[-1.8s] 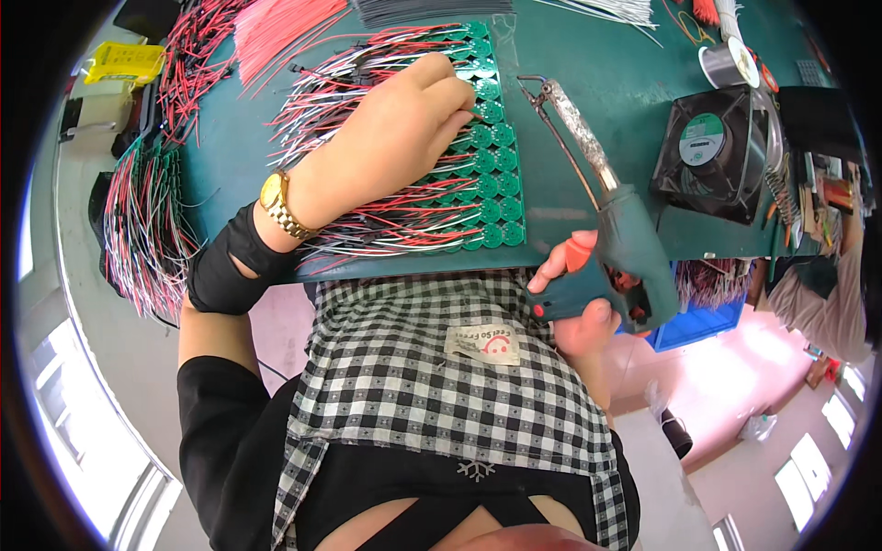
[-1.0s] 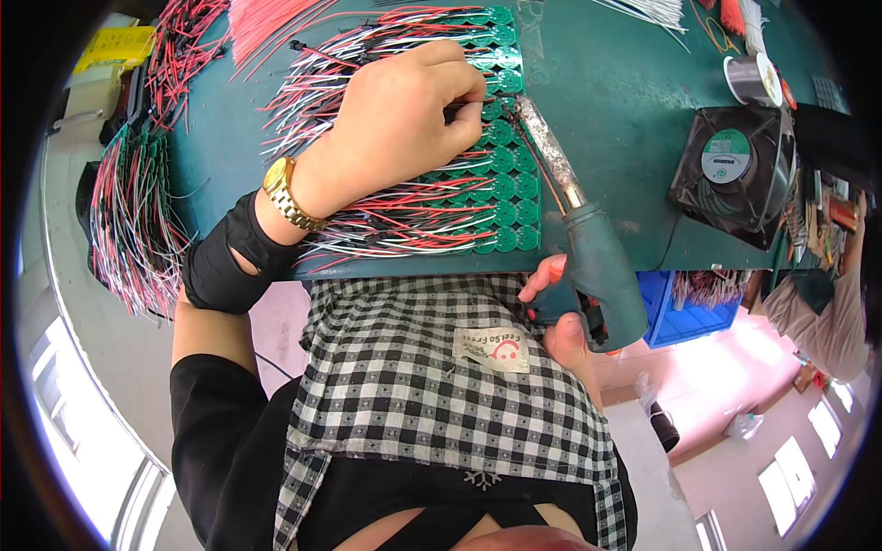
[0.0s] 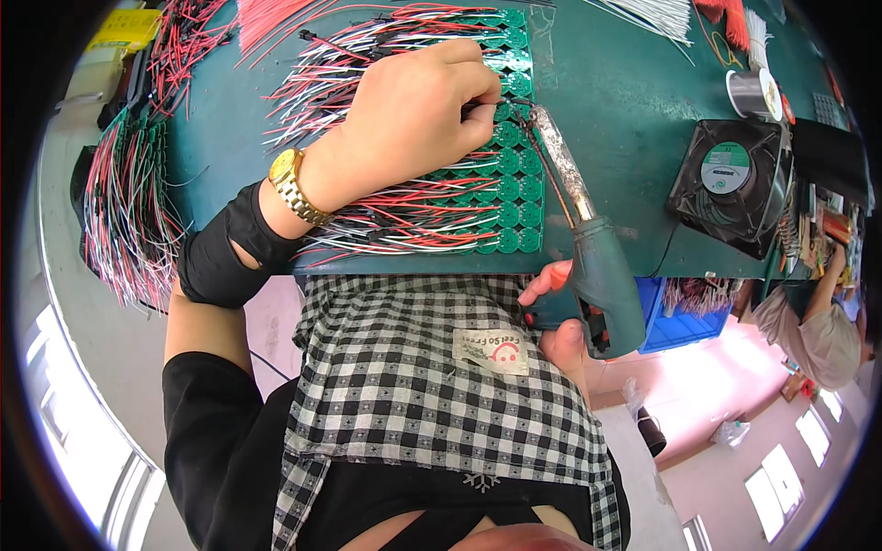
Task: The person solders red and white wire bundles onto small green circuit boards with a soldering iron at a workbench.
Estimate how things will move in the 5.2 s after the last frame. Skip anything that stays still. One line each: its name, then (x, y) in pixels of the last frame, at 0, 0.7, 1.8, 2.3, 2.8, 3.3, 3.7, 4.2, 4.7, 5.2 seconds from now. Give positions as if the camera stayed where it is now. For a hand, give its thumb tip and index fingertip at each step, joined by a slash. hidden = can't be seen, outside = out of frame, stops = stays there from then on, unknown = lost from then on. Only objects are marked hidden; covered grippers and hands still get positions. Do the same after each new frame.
green soldering gun: (595, 248) (634, 254) (628, 234) (619, 238) (602, 266) (588, 263) (589, 269) (604, 274) (587, 267) (604, 271)
red wire lead with black connector: hidden hidden hidden hidden (478, 118) (489, 118) (488, 118) (498, 121) (495, 121) (492, 115)
left hand: (476, 102)/(480, 97) (484, 104)/(485, 100) (353, 57)/(353, 45) (371, 54)/(372, 44) (464, 115)/(460, 114) (472, 114)/(468, 113) (469, 113)/(468, 111) (475, 119)/(473, 118) (476, 121)/(473, 116) (470, 116)/(468, 112)
right hand: (558, 329)/(554, 260) (605, 334)/(603, 257) (614, 312)/(595, 242) (600, 315)/(578, 237) (569, 340)/(565, 262) (560, 336)/(549, 275) (553, 339)/(543, 291) (574, 351)/(562, 280) (563, 340)/(543, 296) (572, 342)/(562, 275)

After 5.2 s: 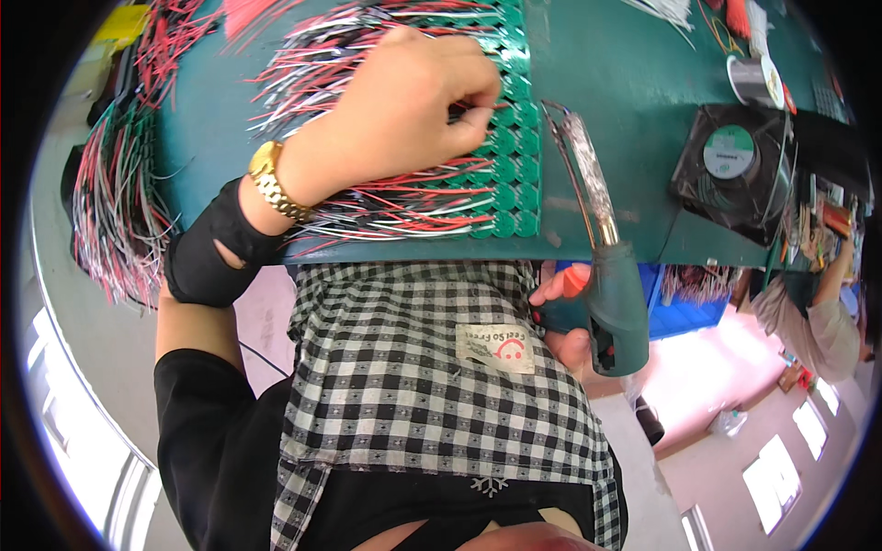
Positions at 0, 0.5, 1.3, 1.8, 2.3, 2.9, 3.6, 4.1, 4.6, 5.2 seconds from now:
green soldering gun: (613, 267) (622, 240) (612, 252) (590, 277) (592, 274) (593, 276) (617, 291) (633, 272) (627, 260) (615, 266)
red wire lead with black connector: hidden hidden (487, 103) (486, 133) (492, 131) (490, 130) (503, 128) hidden hidden hidden
red wire lead with black connector: hidden hidden hidden hidden hidden hidden hidden hidden (209, 33) (285, 52)
left hand: (476, 109)/(474, 104) outside (452, 99)/(447, 97) (463, 133)/(463, 129) (464, 130)/(467, 128) (464, 131)/(465, 128) (467, 128)/(469, 127) (306, 32)/(307, 24) (193, 35)/(187, 34) (406, 115)/(405, 108)
right hand: (581, 340)/(569, 271) (599, 325)/(594, 246) (589, 332)/(569, 250) (555, 345)/(559, 273) (549, 333)/(540, 301) (559, 350)/(560, 283) (573, 344)/(566, 276) (596, 338)/(602, 277) (593, 335)/(595, 263) (588, 338)/(579, 265)

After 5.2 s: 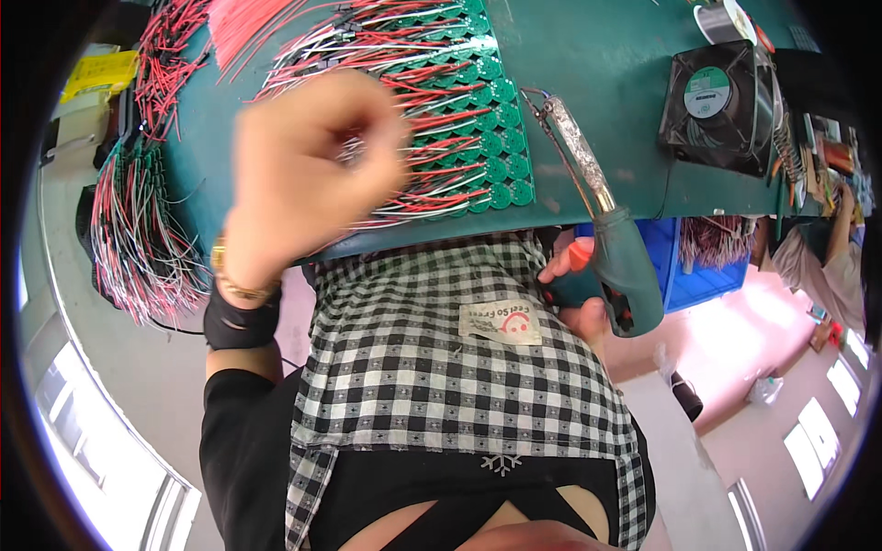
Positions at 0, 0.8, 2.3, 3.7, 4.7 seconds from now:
green soldering gun: (615, 231) (603, 263) (604, 270) (607, 266) (620, 271)
red wire lead with black connector: (269, 80) (475, 146) stops
left hand: (377, 117)/(376, 111) (455, 146)/(449, 145) (458, 145)/(453, 144) (465, 145)/(458, 144) (470, 144)/(458, 145)
right hand: (595, 307)/(580, 236) (570, 333)/(574, 276) (579, 283)/(572, 277) (579, 338)/(575, 282) (585, 289)/(575, 289)

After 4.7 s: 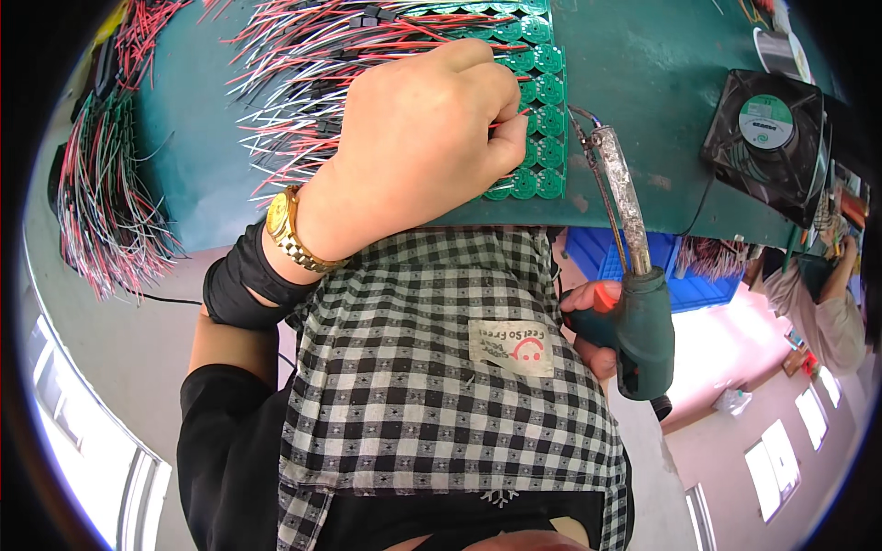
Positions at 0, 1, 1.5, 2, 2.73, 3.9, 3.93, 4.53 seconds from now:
green soldering gun: (642, 289) (647, 272) (644, 267) (640, 265) (640, 277) (631, 290) stops
red wire lead with black connector: hidden outside (191, 63) (226, 12) (521, 121) (540, 127) (540, 127) (535, 101)
left hand: (510, 112)/(498, 111) (195, 5)/(187, 9) (195, 55)/(202, 46) (221, 21)/(206, 31) (485, 118)/(486, 114) (514, 124)/(516, 121) (514, 124)/(517, 121) (519, 145)/(524, 133)
right hand: (603, 302)/(590, 298) (609, 337)/(619, 261) (601, 334)/(615, 260) (596, 330)/(605, 260) (595, 338)/(587, 279) (582, 342)/(584, 289) (585, 343)/(588, 286) (595, 355)/(595, 282)

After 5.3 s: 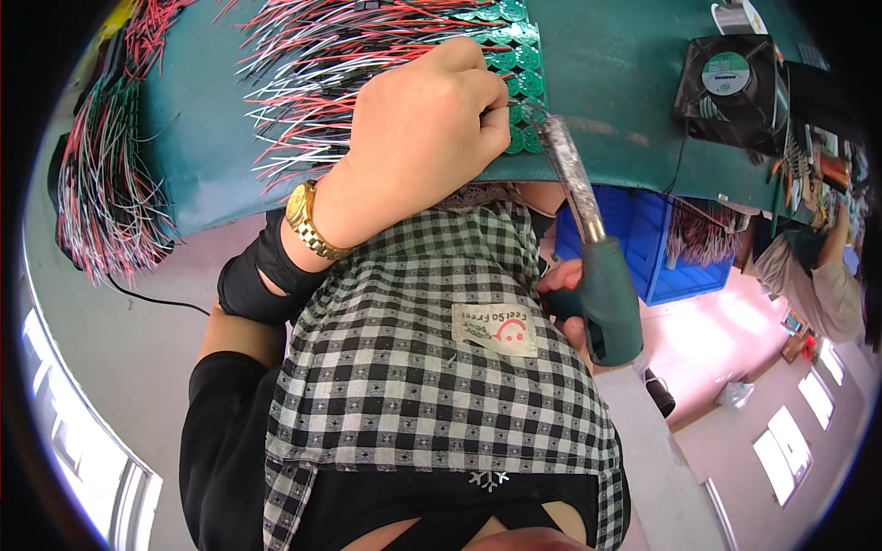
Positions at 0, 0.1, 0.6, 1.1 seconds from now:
green soldering gun: (602, 262) (622, 270) (632, 250) (638, 227)
left hand: (490, 103)/(489, 100) (492, 105)/(490, 102) (481, 104)/(482, 101) (172, 4)/outside
right hand: (563, 322)/(560, 271) (578, 330)/(576, 269) (587, 334)/(591, 251) (610, 309)/(607, 227)

